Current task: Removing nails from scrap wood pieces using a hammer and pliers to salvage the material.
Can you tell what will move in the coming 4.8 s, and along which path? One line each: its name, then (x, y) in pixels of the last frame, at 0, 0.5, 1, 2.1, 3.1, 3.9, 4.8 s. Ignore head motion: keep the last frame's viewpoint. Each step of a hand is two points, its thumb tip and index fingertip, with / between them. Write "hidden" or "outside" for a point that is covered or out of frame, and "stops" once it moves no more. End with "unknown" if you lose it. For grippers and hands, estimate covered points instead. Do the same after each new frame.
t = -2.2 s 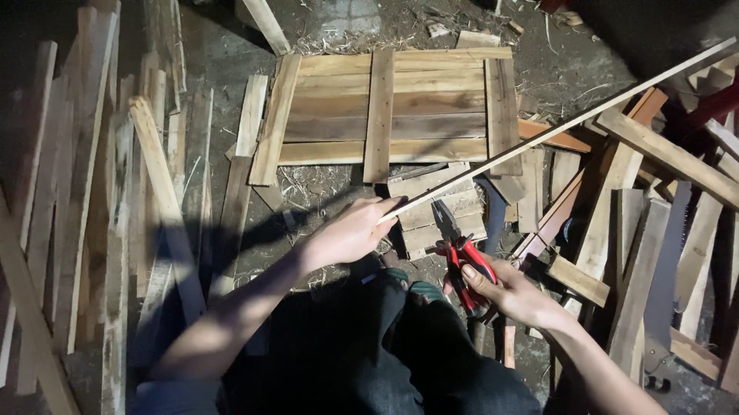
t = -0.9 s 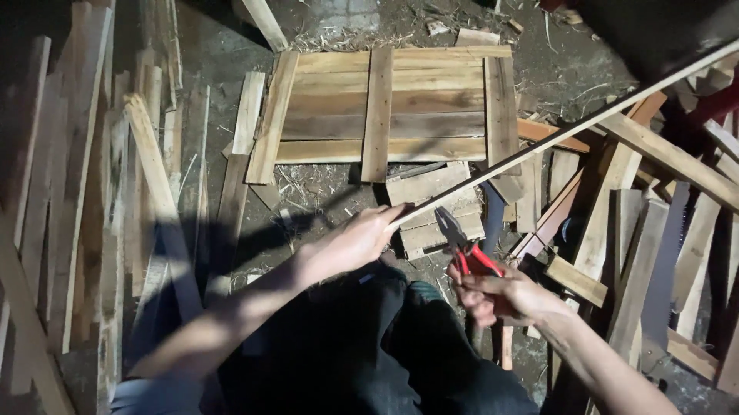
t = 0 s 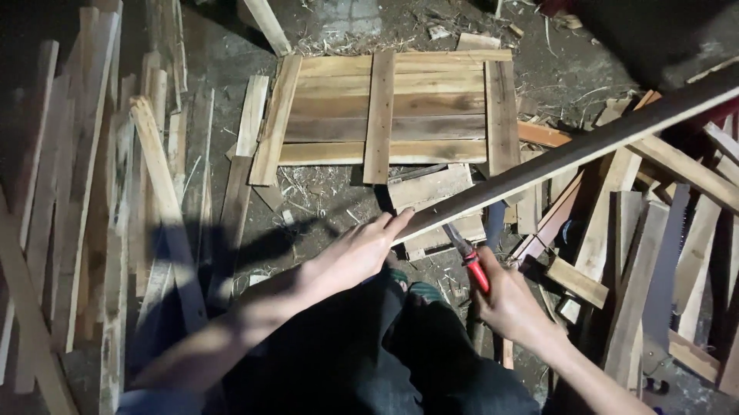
long thin wooden slat: (468, 202) (465, 203) (466, 217) (376, 225) (379, 223) (378, 223) (396, 220)
red-handled pliers: (470, 261) (468, 265) (477, 277) (468, 266) (447, 250) stops
left hand: (373, 246)/(411, 209) (367, 245)/(410, 208) (374, 247)/(423, 209) (393, 220)/(401, 199) (399, 213)/(403, 205) stops
right hand: (477, 290)/(471, 285) (462, 292)/(462, 293) (487, 302)/(482, 309) (457, 289)/(463, 280) (444, 255)/(443, 271) (446, 245)/(434, 260) (439, 276)/(441, 273)

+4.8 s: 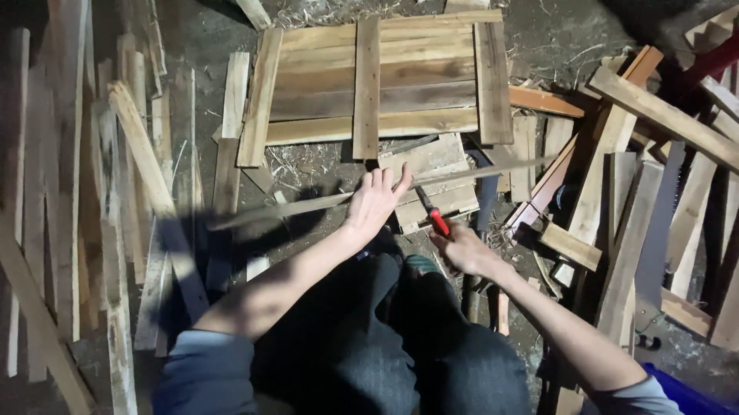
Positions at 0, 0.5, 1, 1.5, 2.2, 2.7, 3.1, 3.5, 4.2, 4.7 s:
long thin wooden slat: (383, 191) (402, 185) (441, 181) (418, 156) (413, 150) (426, 150) (424, 152) (428, 153) stops
red-handled pliers: (436, 219) (442, 220) (433, 240) (444, 205) (434, 204) (433, 210) (432, 210) (433, 209) (437, 205) (447, 207)
left hand: (389, 185)/(405, 167) (394, 180)/(417, 164) (382, 215)/(387, 205) (389, 193)/(399, 161) (393, 186)/(393, 190) (388, 193)/(384, 200) (388, 192)/(382, 202) (385, 187)/(380, 196) (395, 190)/(393, 196) (404, 184)/(405, 184)
right hand: (429, 245)/(431, 242) (450, 219)/(429, 224) (426, 249)/(422, 254) (431, 220)/(433, 237) (436, 216)/(438, 228) (432, 223)/(437, 244) (430, 222)/(430, 242) (435, 221)/(434, 242) (430, 224)/(422, 227) (456, 220)/(439, 225)

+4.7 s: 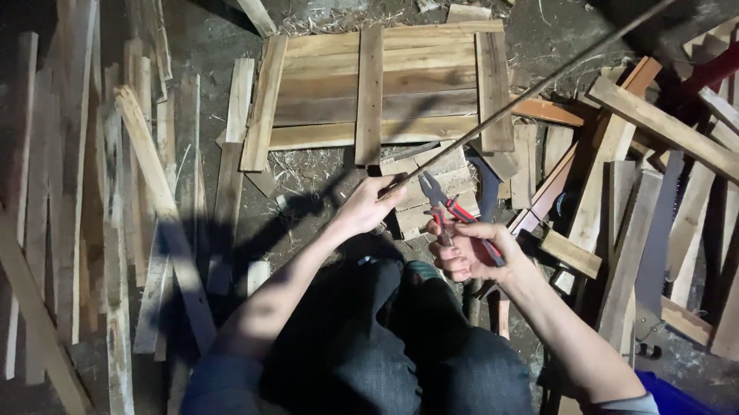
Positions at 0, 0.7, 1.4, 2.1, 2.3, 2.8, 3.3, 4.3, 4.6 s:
long thin wooden slat: (431, 163) (446, 163) (449, 164) (470, 157) (451, 146) (442, 151) (447, 161) (432, 155) (434, 155)
red-handled pliers: (448, 213) (453, 217) (468, 213) (508, 199) (496, 185) (485, 226) (498, 226) (479, 207) (470, 197)
left hand: (405, 190)/(406, 191) (411, 206)/(416, 186) (424, 207)/(429, 178) (466, 195)/(450, 182) (455, 164)/(437, 186) (443, 188)/(442, 170) (443, 188)/(435, 201) (430, 175)/(420, 195) (433, 178)/(420, 194)
right hand: (457, 227)/(440, 232) (455, 249)/(442, 230) (475, 254)/(480, 222) (495, 233)/(517, 211) (496, 216)/(517, 186) (471, 254)/(475, 213) (473, 257)/(467, 221) (479, 222)/(452, 228) (460, 238)/(461, 217)

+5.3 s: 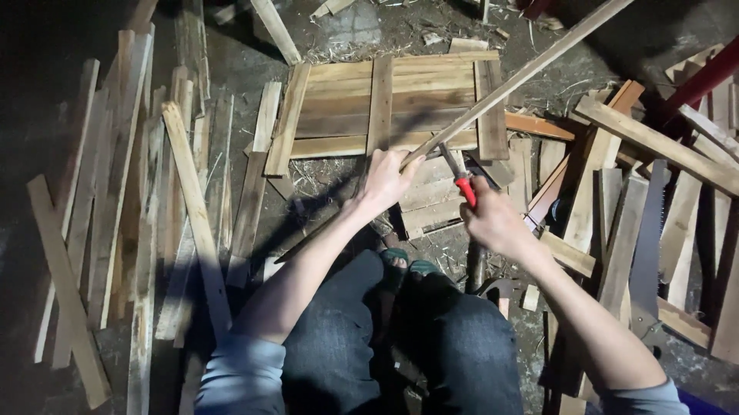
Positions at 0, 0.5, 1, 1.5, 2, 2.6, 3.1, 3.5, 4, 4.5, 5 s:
long thin wooden slat: (433, 143) (433, 144) (434, 140) (441, 136) (449, 139) (443, 135) (449, 135) (449, 137) (443, 135) (440, 129) (430, 131)
red-handled pliers: (463, 183) (461, 184) (465, 180) (469, 178) (473, 189) (474, 180) (476, 184) (478, 186) (477, 179) (478, 172) (474, 172)
left hand: (424, 164)/(415, 177) (423, 165)/(415, 178) (425, 169)/(419, 177) (426, 166)/(423, 171) (430, 171)/(427, 177) (432, 167)/(429, 175) (434, 166)/(431, 172) (437, 168)/(432, 175) (431, 166)/(430, 172) (434, 160)/(431, 166) (431, 154)/(433, 151)
right hand: (463, 216)/(466, 193) (463, 215)/(465, 192) (466, 213)/(473, 196) (472, 217)/(473, 199) (463, 220)/(456, 208) (471, 218)/(476, 201) (471, 224)/(475, 204) (475, 222)/(473, 198) (471, 224)/(475, 204) (477, 219)/(478, 184) (471, 211)/(476, 191)

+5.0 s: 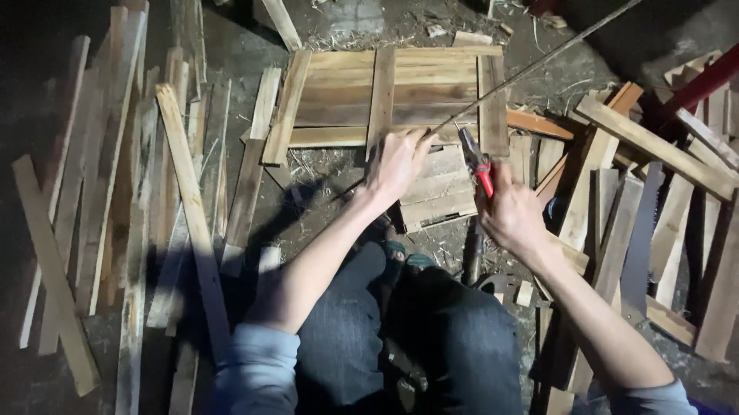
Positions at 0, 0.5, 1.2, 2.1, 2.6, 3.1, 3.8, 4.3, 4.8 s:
long thin wooden slat: (439, 127) (451, 136) (407, 125) (444, 139) (444, 140) (447, 141) (434, 140) (436, 137) (448, 143)
red-handled pliers: (480, 169) (484, 195) (475, 184) (476, 186) (475, 187) (478, 189) (468, 174) (475, 175) (480, 184)
left hand: (439, 150)/(440, 147) (429, 149)/(435, 125) (416, 136)/(411, 142) (429, 162)/(422, 168) (429, 166)/(421, 172) (427, 170)/(418, 177) (428, 163)/(420, 166) (433, 162)/(427, 164) (437, 167)/(430, 170)
right hand: (476, 208)/(481, 189) (481, 231)/(464, 215) (469, 210)/(467, 205) (467, 198)/(457, 194) (472, 204)/(468, 211) (470, 202)/(470, 217) (471, 209)/(481, 194) (473, 205)/(477, 202) (475, 209)/(474, 201)

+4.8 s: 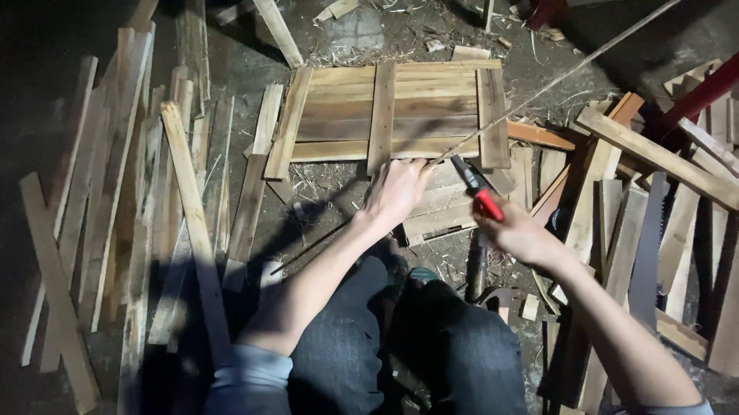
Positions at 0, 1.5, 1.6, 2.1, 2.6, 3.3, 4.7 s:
long thin wooden slat: (447, 154) (454, 154) (454, 157) (453, 158) (490, 169) (413, 141) (436, 166)
red-handled pliers: (480, 195) (490, 197) (490, 200) (490, 206) (462, 225) (455, 225) (456, 201)
left hand: (436, 180)/(429, 182) (446, 179)/(441, 177) (447, 178)/(441, 178) (446, 180)/(447, 166) (345, 102)/(438, 102) (422, 172)/(438, 149) (428, 185)/(422, 189)
right hand: (476, 221)/(475, 212) (479, 223)/(484, 224) (482, 225)/(492, 219) (482, 231)/(481, 234) (450, 237)/(449, 245) (448, 238)/(445, 245) (452, 226)/(459, 219)

